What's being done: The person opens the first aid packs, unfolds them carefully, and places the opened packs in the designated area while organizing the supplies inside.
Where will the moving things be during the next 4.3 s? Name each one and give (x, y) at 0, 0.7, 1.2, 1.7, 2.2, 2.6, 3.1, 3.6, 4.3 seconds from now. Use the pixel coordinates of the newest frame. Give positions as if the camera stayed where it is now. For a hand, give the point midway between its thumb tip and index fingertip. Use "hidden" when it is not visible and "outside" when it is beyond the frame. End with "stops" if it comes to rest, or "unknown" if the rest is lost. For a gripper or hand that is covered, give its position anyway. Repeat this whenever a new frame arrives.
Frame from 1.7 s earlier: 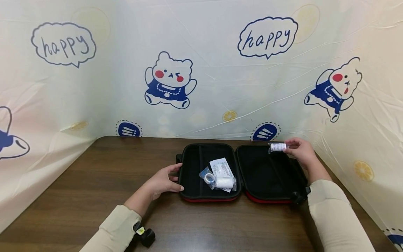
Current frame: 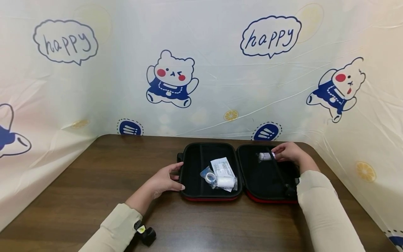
right hand: (268, 156) (266, 155) (265, 152) (259, 150) (251, 154) (242, 162) (230, 175) (226, 183) (227, 181)

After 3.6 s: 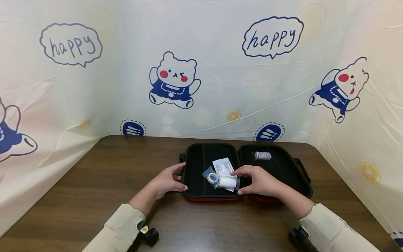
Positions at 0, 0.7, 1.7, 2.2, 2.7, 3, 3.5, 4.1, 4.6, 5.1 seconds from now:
wrapped plain white gauze roll: (228, 182) (229, 178) (250, 165) (259, 163) (269, 160) (273, 159) (281, 158) (286, 159) (289, 165) (284, 167)
right hand: (229, 184) (230, 181) (251, 168) (260, 165) (270, 162) (274, 160) (282, 158) (287, 159) (289, 164) (282, 168)

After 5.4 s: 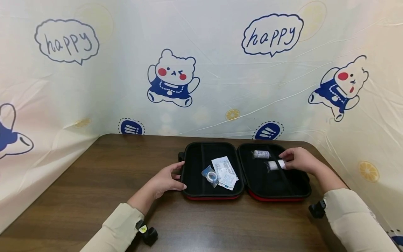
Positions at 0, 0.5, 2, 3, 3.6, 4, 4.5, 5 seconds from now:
wrapped plain white gauze roll: (276, 165) (272, 165) (268, 165) stops
right hand: (276, 164) (274, 165) (266, 156) (234, 159) (215, 161) (207, 164) (202, 171) (208, 175)

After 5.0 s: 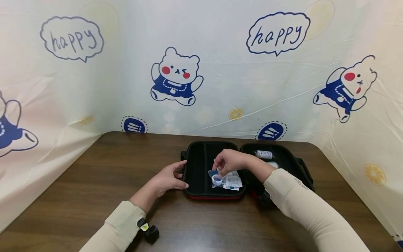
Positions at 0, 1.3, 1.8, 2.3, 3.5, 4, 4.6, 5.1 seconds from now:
tape roll in clear wrapper: (217, 178) (223, 171) (232, 167) (244, 166) (278, 165) (291, 169) (298, 173) (295, 178)
right hand: (210, 174) (218, 166) (228, 163) (241, 162) (277, 160) (290, 164) (295, 169) (290, 176)

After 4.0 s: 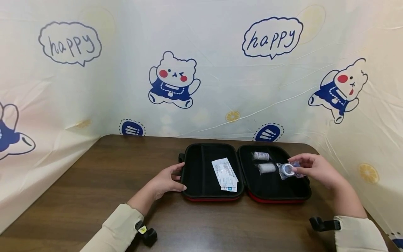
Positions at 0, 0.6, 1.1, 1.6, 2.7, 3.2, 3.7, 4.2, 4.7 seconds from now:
tape roll in clear wrapper: (288, 169) (294, 173) (292, 179) (280, 181) (276, 184) stops
right hand: (286, 165) (292, 170) (287, 177) (280, 179) (277, 179) (282, 176) (288, 173) (294, 172) (292, 175)

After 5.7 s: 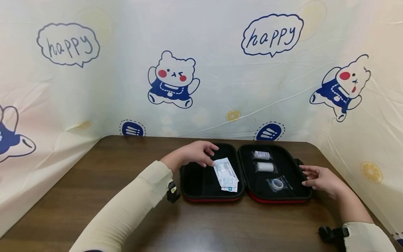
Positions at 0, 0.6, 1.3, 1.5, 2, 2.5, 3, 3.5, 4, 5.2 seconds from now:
large flat white printed packet: (225, 172) (225, 173) (224, 173) (223, 172) (218, 164) (210, 156) (197, 153) (187, 153) (190, 155) (206, 157)
left hand: (211, 157) (218, 161) (216, 165) (213, 164) (205, 158) (194, 151) (182, 149) (172, 149) (175, 152) (190, 155)

